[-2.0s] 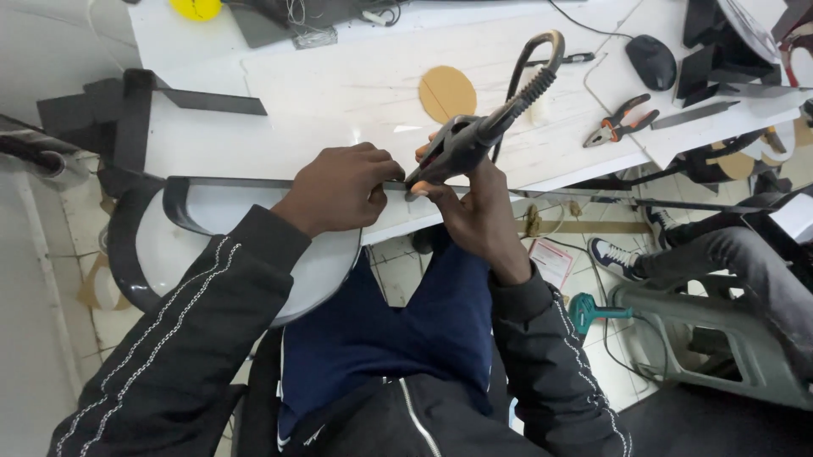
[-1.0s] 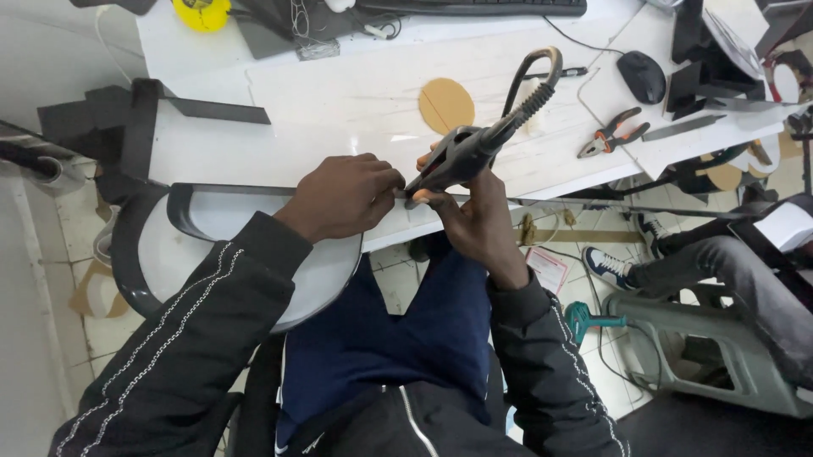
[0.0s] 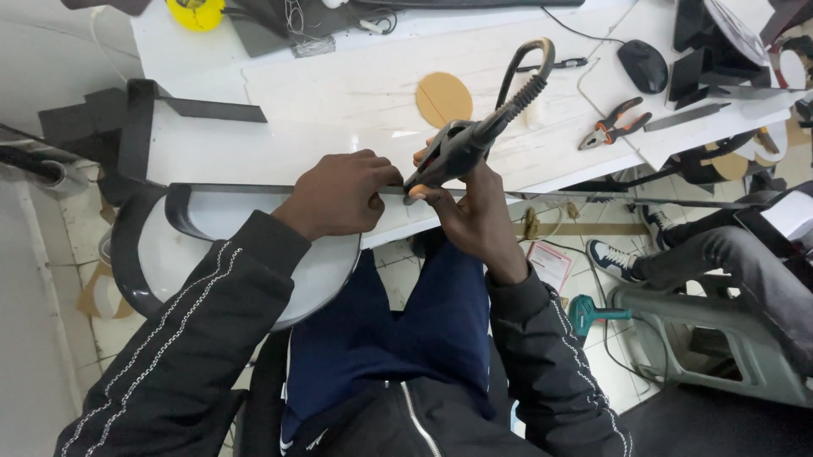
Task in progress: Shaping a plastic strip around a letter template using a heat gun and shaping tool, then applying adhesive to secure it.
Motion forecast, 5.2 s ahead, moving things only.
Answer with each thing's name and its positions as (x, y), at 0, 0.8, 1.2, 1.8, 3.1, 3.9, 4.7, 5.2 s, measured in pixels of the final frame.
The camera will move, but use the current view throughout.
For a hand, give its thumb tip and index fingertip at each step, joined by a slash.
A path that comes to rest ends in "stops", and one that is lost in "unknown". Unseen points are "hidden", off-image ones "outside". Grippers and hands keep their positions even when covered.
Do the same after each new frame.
black corded flat iron (heat shaping tool): (453, 152) (446, 151) (446, 150) (457, 154) (482, 182) (492, 194) (492, 181) (487, 176)
left hand: (375, 199)/(389, 190) (381, 187)/(376, 197) (396, 193)/(405, 188) (394, 185)/(404, 182) (381, 192)/(389, 192) stops
right hand: (415, 187)/(430, 139) (411, 190)/(424, 149) (410, 189)/(421, 152) (416, 189)/(424, 159) (413, 210)/(438, 173) (430, 215)/(455, 169) (428, 210)/(455, 166) (422, 210)/(445, 170)

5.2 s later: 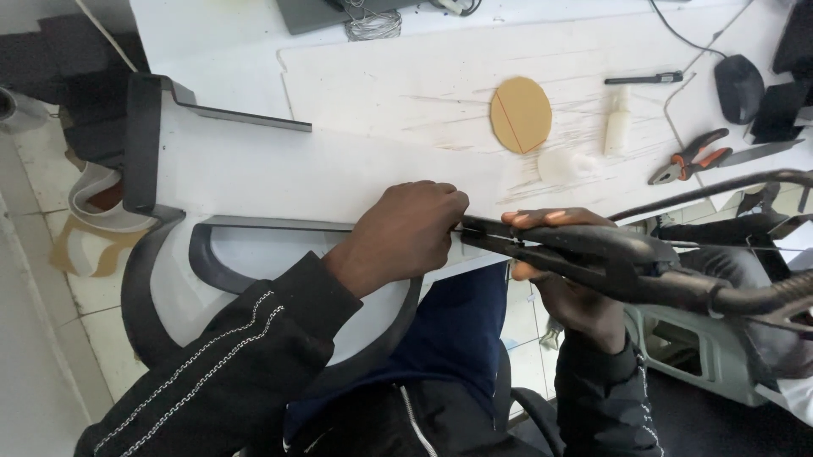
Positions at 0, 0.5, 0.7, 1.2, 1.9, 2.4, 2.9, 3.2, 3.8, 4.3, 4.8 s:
black corded flat iron (heat shaping tool): (591, 258) (586, 261) (575, 257) (569, 237) (565, 239) (561, 235) (552, 231) (562, 234) stops
left hand: (440, 228)/(445, 230) (441, 230)/(448, 230) (441, 229)/(447, 229) (442, 228)/(450, 223) (448, 235)/(459, 219) (453, 239)/(472, 213) stops
right hand: (500, 276)/(534, 233) (492, 275)/(516, 245) (492, 271)/(511, 246) (509, 267)/(522, 248) (512, 265)/(540, 256) (508, 267)/(538, 240) (508, 263)/(534, 242) (510, 265)/(534, 240) (504, 266)/(537, 223) (510, 265)/(531, 236) (506, 262)/(530, 236)

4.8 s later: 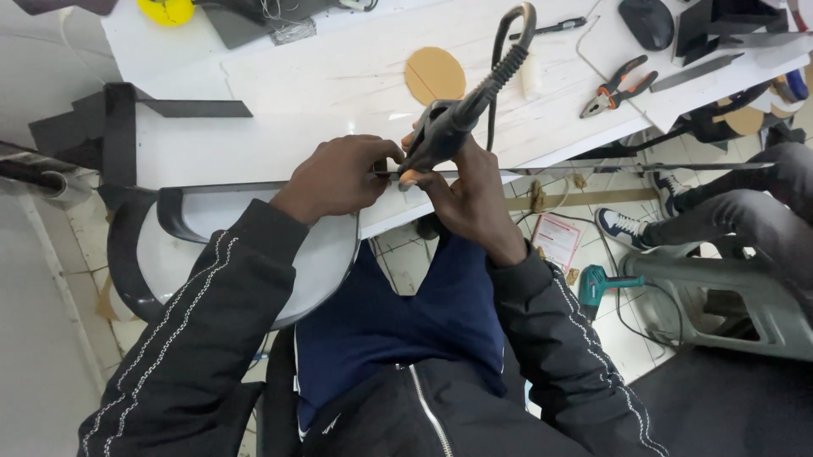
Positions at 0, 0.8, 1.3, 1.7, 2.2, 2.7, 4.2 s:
left hand: (384, 181)/(402, 161) (387, 179)/(395, 167) (378, 155)/(392, 155) (394, 166)/(399, 165) (393, 166)/(396, 165) (377, 156)/(389, 155) (380, 172)/(369, 181)

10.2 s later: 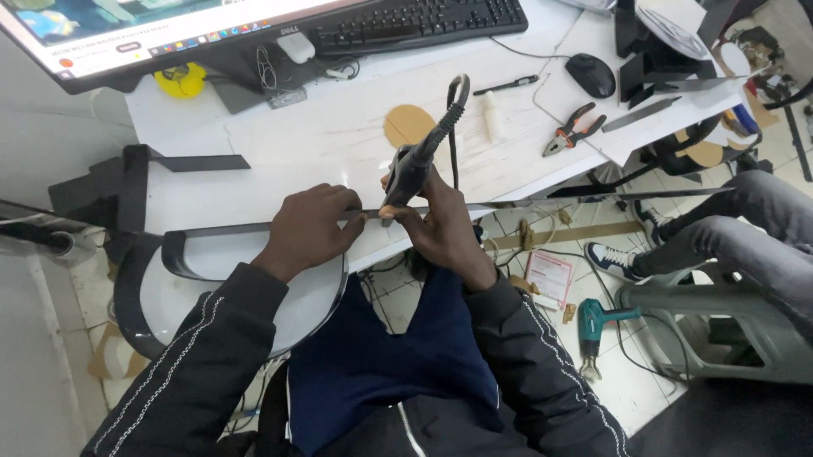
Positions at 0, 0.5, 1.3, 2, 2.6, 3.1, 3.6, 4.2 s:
long black plastic strip: (371, 213) (372, 213) (370, 212) (376, 212) (376, 212) (374, 212) (475, 210) (479, 209)
left hand: (364, 216)/(357, 209) (359, 216)/(358, 205) (360, 215)/(356, 207) (367, 207)/(357, 209) (366, 207)/(356, 210) (364, 205)/(356, 210) (381, 199)/(377, 161) (417, 201)/(400, 145)
right hand: (384, 207)/(392, 180) (383, 207)/(392, 178) (382, 206)/(391, 180) (385, 206)/(396, 164) (386, 205)/(396, 164) (384, 207)/(395, 168) (382, 203)/(388, 170) (393, 199)/(399, 155)

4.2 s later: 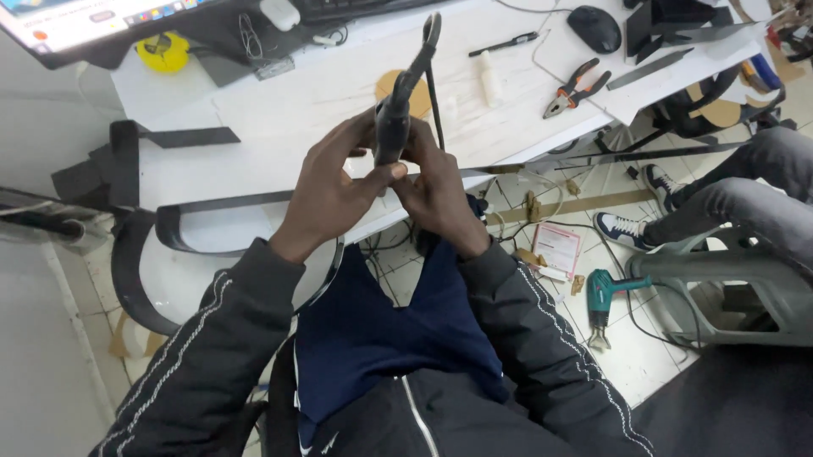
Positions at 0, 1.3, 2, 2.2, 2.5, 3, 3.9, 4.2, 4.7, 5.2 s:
long black plastic strip: (473, 171) (477, 169) (416, 177) (409, 180) (404, 183) (402, 185) (398, 184) (418, 179) (417, 182) (401, 183)
left hand: (408, 164)/(388, 107) (407, 164)/(393, 141) (399, 158)/(393, 134) (404, 160)/(395, 137) (401, 161)/(391, 138) (402, 161)/(392, 135) (400, 162)/(391, 136) (396, 163)/(393, 135) (390, 166)/(396, 136) (398, 163)/(396, 136)
right hand: (384, 165)/(387, 117) (382, 172)/(419, 96) (401, 206)/(404, 151) (394, 214)/(406, 170) (398, 215)/(406, 177) (402, 208)/(403, 180) (400, 207)/(400, 180) (430, 204)/(429, 168) (422, 215)/(429, 168) (398, 210)/(408, 180)

